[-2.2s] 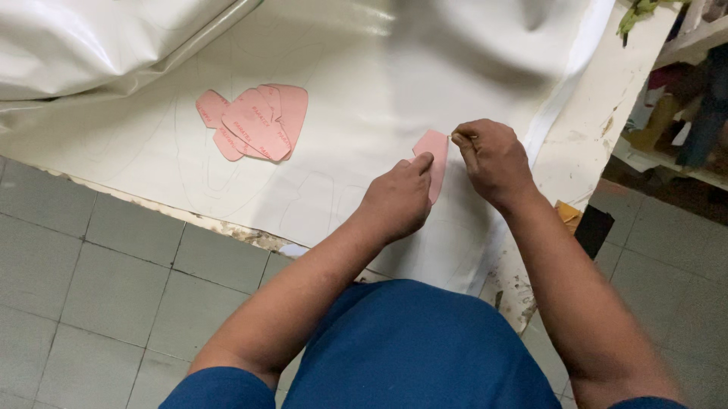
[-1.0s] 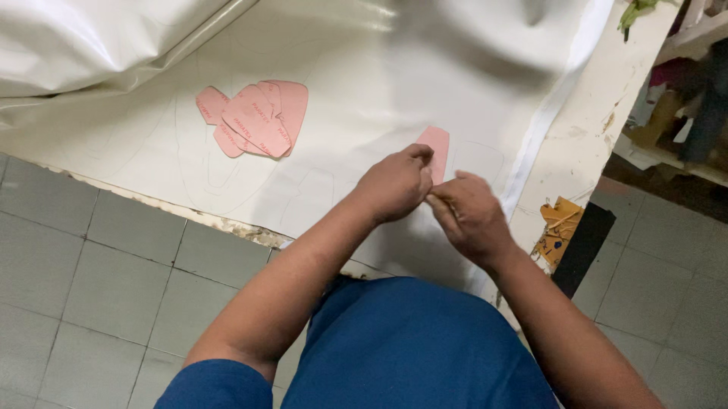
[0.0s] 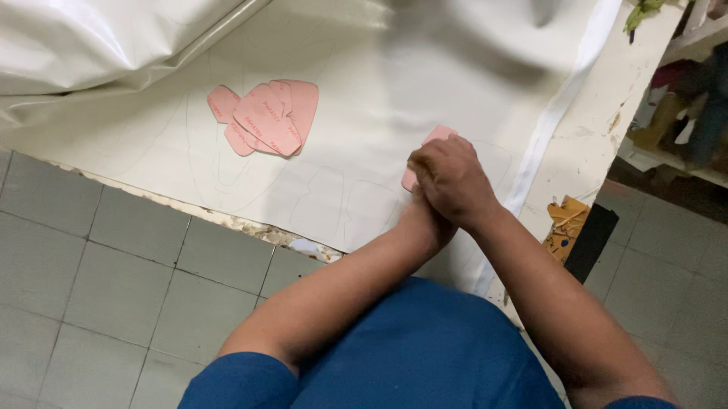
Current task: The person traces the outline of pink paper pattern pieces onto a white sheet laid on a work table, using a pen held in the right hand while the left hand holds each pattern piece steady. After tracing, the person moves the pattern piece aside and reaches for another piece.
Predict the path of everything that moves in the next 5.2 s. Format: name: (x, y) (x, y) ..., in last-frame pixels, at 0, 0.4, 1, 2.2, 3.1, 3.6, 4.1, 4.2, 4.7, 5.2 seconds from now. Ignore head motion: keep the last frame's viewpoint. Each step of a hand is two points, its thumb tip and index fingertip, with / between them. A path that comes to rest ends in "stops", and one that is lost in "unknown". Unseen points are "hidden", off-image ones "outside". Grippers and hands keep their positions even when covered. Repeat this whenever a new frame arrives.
notched pink pattern piece: (428, 157) (434, 167) (429, 137) (398, 150) stops
left hand: (455, 208)/(458, 185) (383, 182)/(377, 142) (343, 174)/(337, 138) (379, 170)/(384, 128) (380, 170)/(391, 138) stops
right hand: (418, 168)/(415, 163) (435, 167)/(454, 129) (437, 163)/(443, 162) (407, 187)/(418, 163) (398, 204)/(407, 176) (399, 204)/(408, 176) (399, 204)/(407, 176) (398, 205)/(407, 177) (398, 204)/(408, 175) (412, 187)/(416, 166)

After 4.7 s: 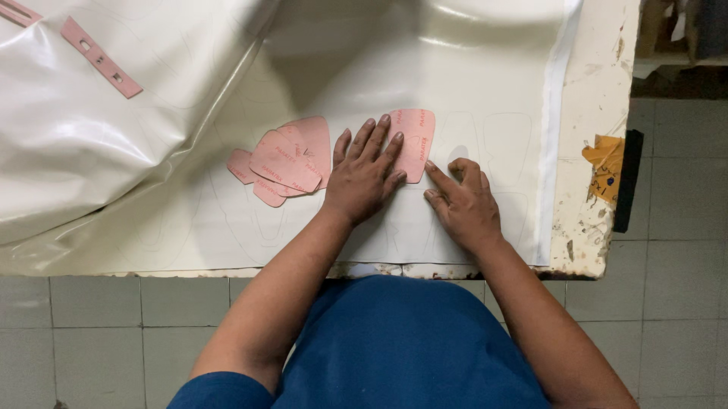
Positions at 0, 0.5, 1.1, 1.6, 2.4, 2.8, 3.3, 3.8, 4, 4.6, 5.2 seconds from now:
notched pink pattern piece: (412, 144) (413, 143) (414, 130) (409, 130) (404, 127) (415, 128) (420, 141) (418, 142) (420, 141) (419, 135) (363, 133)
small thin pen: hidden hidden (396, 150) (403, 140) (397, 107) (411, 102) (445, 133) (429, 184) (422, 184) (422, 157) hidden
left hand: (402, 174)/(398, 135) (397, 175)/(400, 139) (432, 193)/(436, 174) (437, 183)/(435, 179) (417, 168)/(410, 135) (415, 163)/(418, 137) (402, 155)/(407, 151) (405, 152)/(408, 148) (404, 152)/(410, 144) (405, 153)/(412, 146) (328, 184)/(317, 150)
right hand: (427, 196)/(427, 166) (437, 176)/(434, 155) (395, 155)/(401, 157) (407, 144)/(408, 145) (397, 107)/(401, 108) (411, 101)/(414, 101) (448, 131)/(453, 133) (434, 187)/(437, 185) (428, 189)/(430, 187) (416, 160)/(419, 159) (375, 157)/(369, 103)

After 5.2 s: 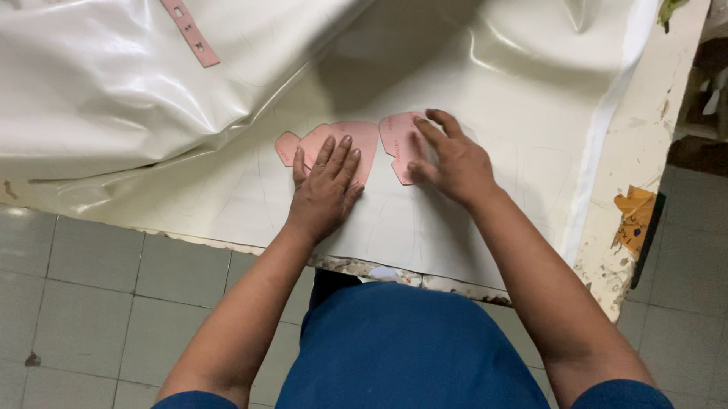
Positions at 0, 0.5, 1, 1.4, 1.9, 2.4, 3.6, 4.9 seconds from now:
notched pink pattern piece: (404, 144) (433, 135) (404, 153) stops
pile of pink pattern pieces: (330, 153) (280, 163) stops
left hand: (360, 186)/(356, 152) (322, 191)/(318, 164) (381, 182)/(385, 156) (377, 177)/(386, 156) (377, 179)/(387, 161) (379, 181)/(388, 162) (376, 182)/(369, 160) (407, 207)/(412, 179)
right hand: (411, 169)/(416, 117) (455, 143)/(457, 137) (421, 200)/(423, 178) (422, 200)/(422, 180) (421, 200)/(423, 184) (423, 195)/(424, 183) stops

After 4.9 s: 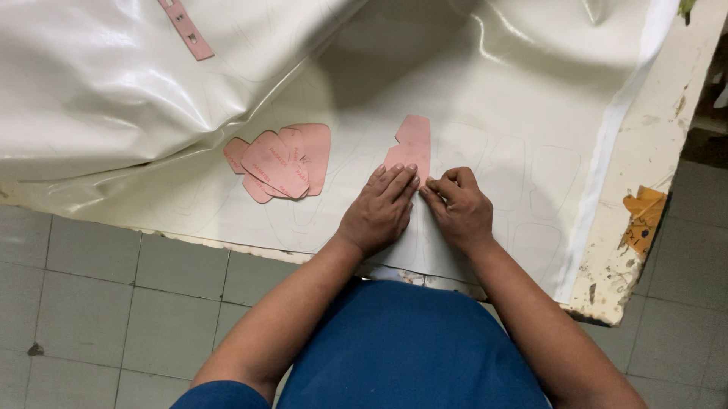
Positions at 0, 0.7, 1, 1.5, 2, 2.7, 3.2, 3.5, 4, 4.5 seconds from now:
notched pink pattern piece: (412, 151) (411, 149) (413, 139) (403, 153) (406, 150) (420, 136) (419, 138) (421, 135) (422, 148) (422, 136)
small thin pen: hidden (438, 141) (389, 153) (397, 134) (401, 129) (421, 107) (431, 111) (439, 132) (435, 187) (403, 191)
left hand: (410, 204)/(415, 176) (418, 203)/(416, 177) (417, 199)/(418, 175) (422, 200)/(419, 177) (424, 195)/(423, 172) (419, 177)/(427, 151) (424, 168)/(422, 160) (424, 157)/(421, 169) (425, 138)/(419, 139) (424, 139)/(418, 137)
right hand: (422, 189)/(430, 185) (442, 150)/(439, 146) (389, 152)/(391, 153) (397, 132)/(400, 135) (401, 125)/(405, 129) (423, 101)/(428, 100) (433, 107)/(438, 107) (444, 135)/(447, 134) (440, 193)/(442, 190) (405, 192)/(401, 189)

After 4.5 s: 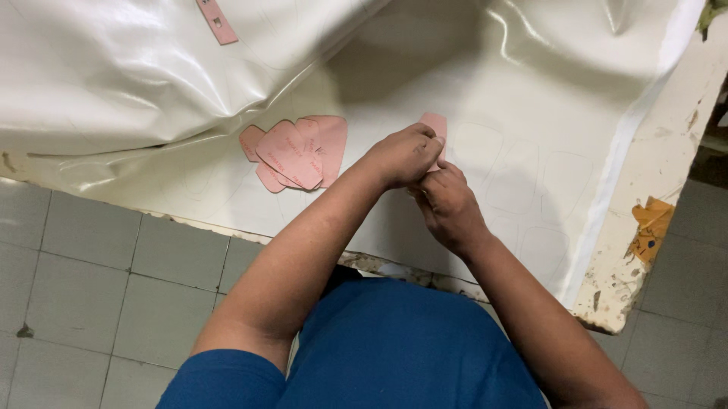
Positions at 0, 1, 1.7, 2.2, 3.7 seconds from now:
notched pink pattern piece: (432, 137) (427, 139) (408, 145) (382, 142) (563, 151)
small thin pen: (414, 190) (401, 172) hidden hidden hidden
left hand: (437, 139)/(429, 138) (454, 205)/(459, 180) (428, 205)/(416, 159) (398, 180)/(369, 143) (274, 200)/(279, 208)
right hand: (416, 191)/(412, 187) (406, 174)/(406, 172) (514, 214)/(507, 199) (479, 262)/(477, 236) (536, 236)/(515, 231)

